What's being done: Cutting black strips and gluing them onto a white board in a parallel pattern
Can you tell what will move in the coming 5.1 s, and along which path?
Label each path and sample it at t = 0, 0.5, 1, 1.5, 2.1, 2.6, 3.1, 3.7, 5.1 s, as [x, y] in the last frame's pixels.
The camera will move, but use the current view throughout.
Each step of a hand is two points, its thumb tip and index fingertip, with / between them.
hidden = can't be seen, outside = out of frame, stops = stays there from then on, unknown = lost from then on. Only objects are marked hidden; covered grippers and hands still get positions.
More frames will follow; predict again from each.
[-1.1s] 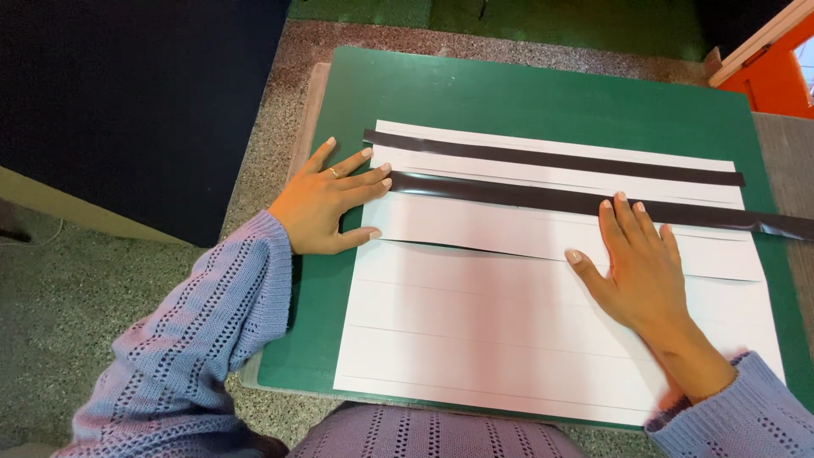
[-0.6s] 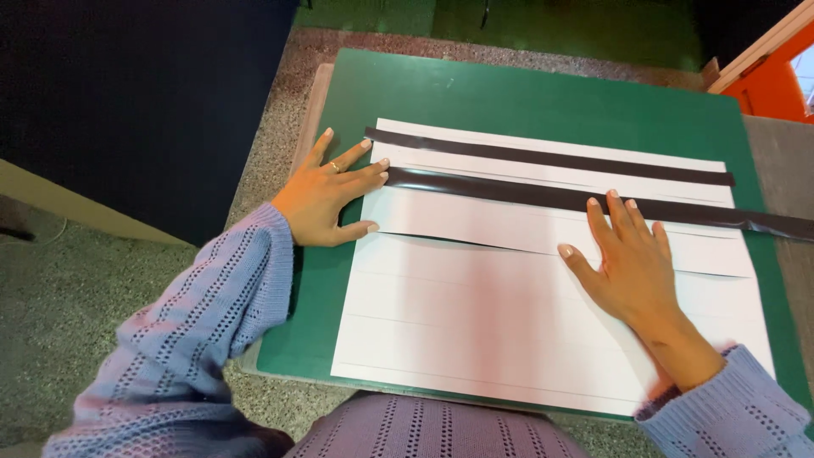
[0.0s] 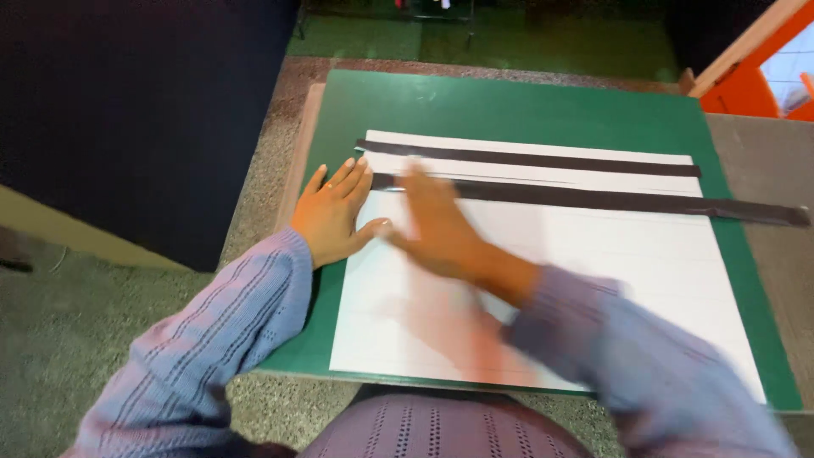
white board with black strips: [537, 248] [537, 248] [537, 248] [537, 248] [537, 248] [537, 248] [537, 248] [537, 248] [528, 272]
left hand: [383, 225]/[371, 174] [376, 230]/[364, 174] [372, 223]/[362, 171] [377, 221]/[364, 173] [556, 143]/[558, 95] [474, 147]/[431, 99] [358, 114]/[311, 57] [404, 178]/[412, 139] [379, 149]/[361, 133]
right hand: [387, 232]/[403, 177] [403, 235]/[425, 178] [536, 231]/[557, 181] [654, 231]/[683, 188] [603, 152]/[645, 113] [603, 162]/[631, 132] [571, 126]/[596, 94] [533, 181]/[528, 149] [642, 172]/[649, 162]

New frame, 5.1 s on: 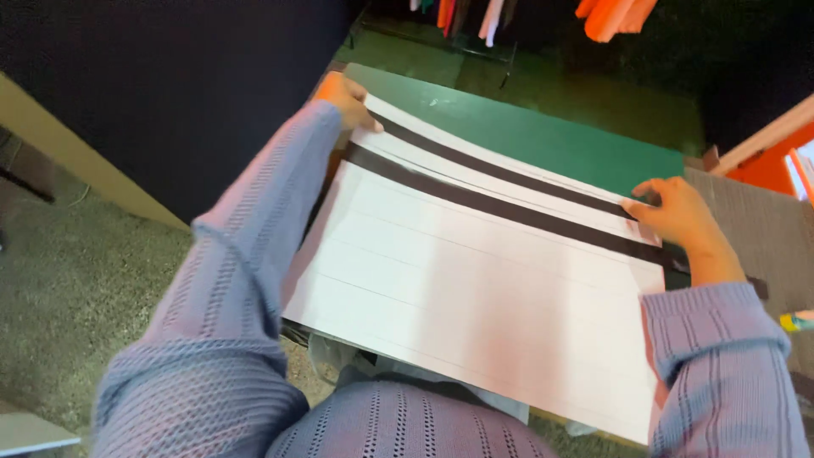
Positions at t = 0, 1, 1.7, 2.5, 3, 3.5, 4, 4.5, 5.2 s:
white board with black strips: [490, 261] [482, 212] stops
left hand: [384, 128]/[371, 112] [231, 88]/[204, 32] [344, 215]/[340, 149] [382, 131]/[376, 104] [380, 126]/[365, 96] [524, 132]/[524, 90] [519, 140]/[497, 101] [381, 104]/[361, 76] [369, 104]/[364, 77]

